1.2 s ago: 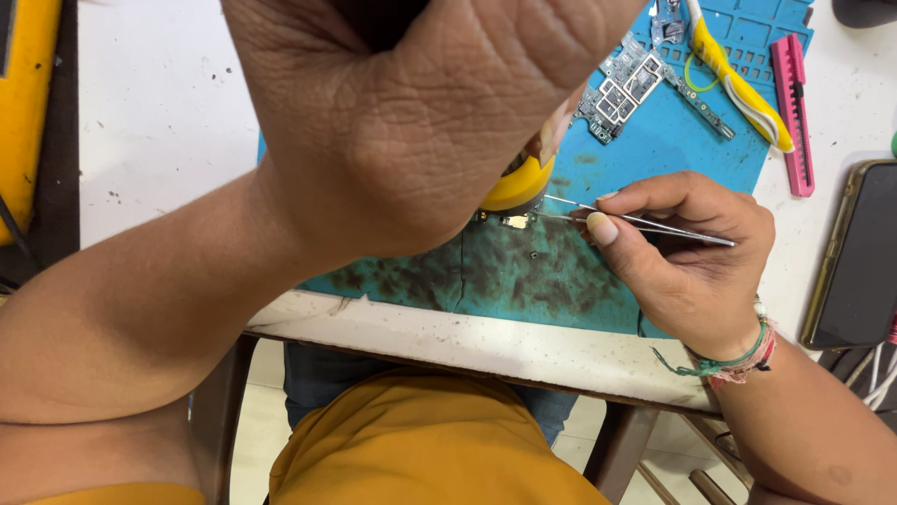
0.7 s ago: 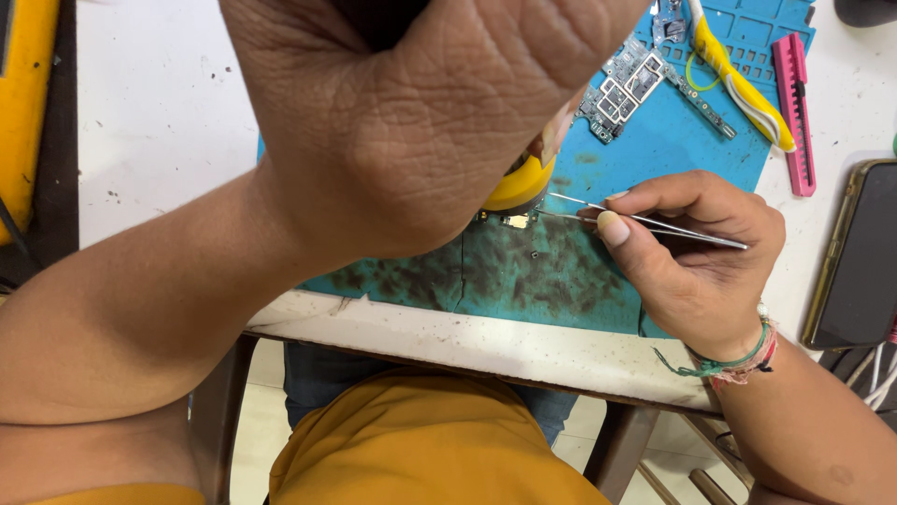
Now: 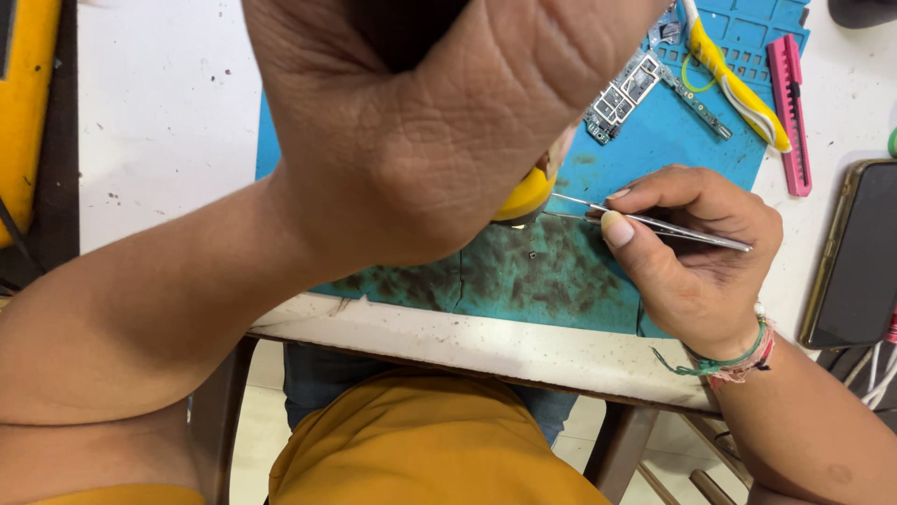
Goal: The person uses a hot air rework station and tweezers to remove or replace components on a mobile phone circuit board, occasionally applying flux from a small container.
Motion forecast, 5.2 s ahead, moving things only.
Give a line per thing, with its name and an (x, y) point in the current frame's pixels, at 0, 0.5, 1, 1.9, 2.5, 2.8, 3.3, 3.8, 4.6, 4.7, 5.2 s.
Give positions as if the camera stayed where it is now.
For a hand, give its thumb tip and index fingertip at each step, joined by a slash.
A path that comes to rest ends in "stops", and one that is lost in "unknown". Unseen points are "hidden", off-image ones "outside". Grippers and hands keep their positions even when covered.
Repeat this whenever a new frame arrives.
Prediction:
yellow and black hot air gun: (521, 189) (461, 248) (42, 229) outside outside outside outside outside stops
metal tweezers: (653, 226) (673, 216) (669, 221) (669, 227) (675, 220) (673, 218) (674, 218) (683, 217) (703, 221) (702, 222) (708, 207)
left hand: (571, 44)/(552, 74) (152, 58)/(208, 73) outside outside outside outside outside (559, 481)/(544, 451) (537, 478)/(544, 460) (548, 484)/(544, 462) (562, 295)/(565, 245)
right hand: (617, 219)/(623, 212) (640, 208)/(648, 200) (634, 215)/(640, 197) (632, 225)/(636, 205) (635, 215)/(641, 197) (632, 215)/(638, 195) (637, 216)/(640, 197) (677, 212)/(653, 189) (701, 214)/(671, 191) (698, 215)/(671, 189) (665, 217)/(688, 168)

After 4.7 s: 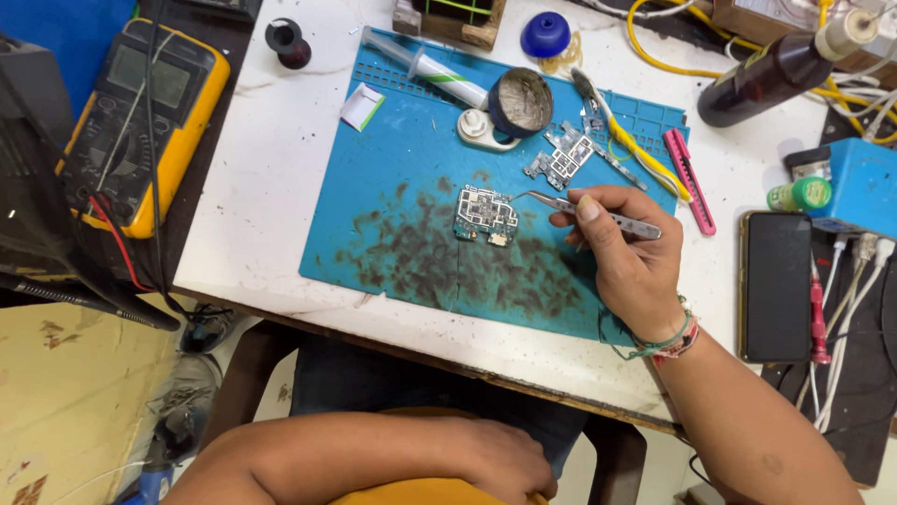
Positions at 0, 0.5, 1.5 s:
left hand: outside/(536, 503) (496, 230)/(493, 199) (458, 226)/(468, 170)
right hand: (586, 207)/(572, 199) (570, 213)/(578, 184) (563, 213)/(569, 201)

